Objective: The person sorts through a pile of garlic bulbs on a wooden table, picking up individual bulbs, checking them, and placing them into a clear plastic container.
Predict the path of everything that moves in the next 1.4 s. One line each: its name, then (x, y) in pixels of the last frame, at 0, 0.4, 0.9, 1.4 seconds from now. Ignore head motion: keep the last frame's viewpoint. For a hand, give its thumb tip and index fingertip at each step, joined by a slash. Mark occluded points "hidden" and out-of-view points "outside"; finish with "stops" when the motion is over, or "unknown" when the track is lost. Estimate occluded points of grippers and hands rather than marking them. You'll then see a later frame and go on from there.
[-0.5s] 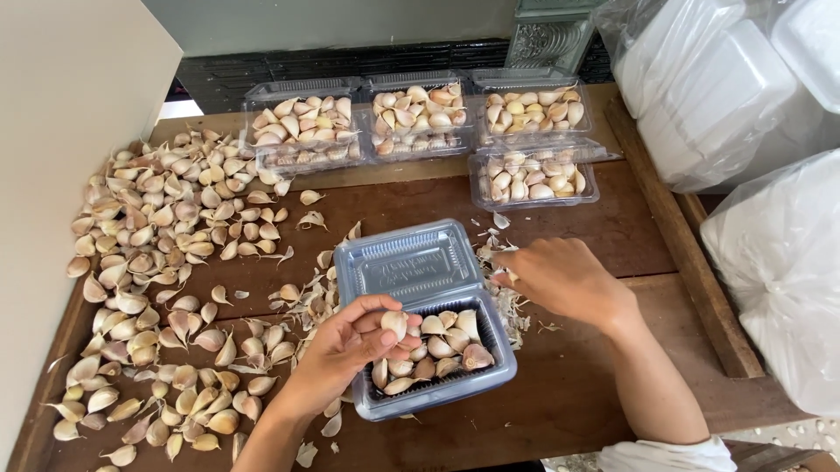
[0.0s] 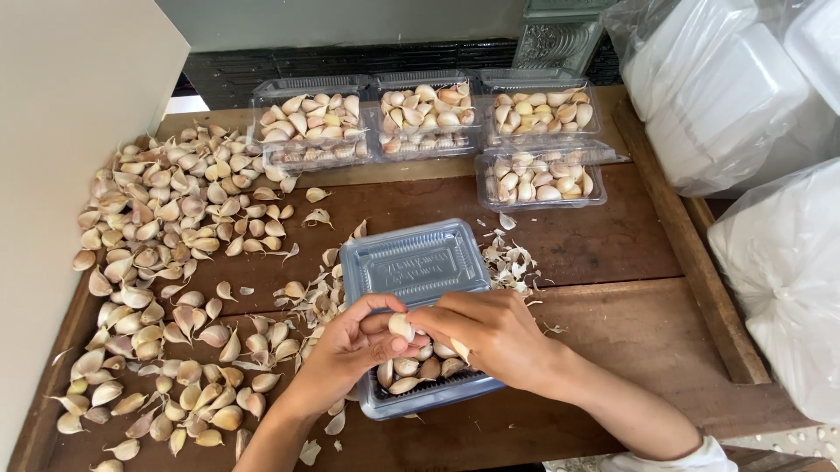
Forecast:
pale garlic clove: (400, 328) (403, 336) (385, 338) (394, 336)
pale garlic clove: (461, 349) (486, 300) (508, 269) (426, 327)
left hand: (403, 343)/(408, 315) (406, 355)/(410, 326) (390, 326)/(398, 323) (404, 341)/(421, 307)
right hand: (436, 318)/(414, 321) (463, 278)/(449, 285) (493, 276)/(478, 275) (429, 341)/(400, 310)

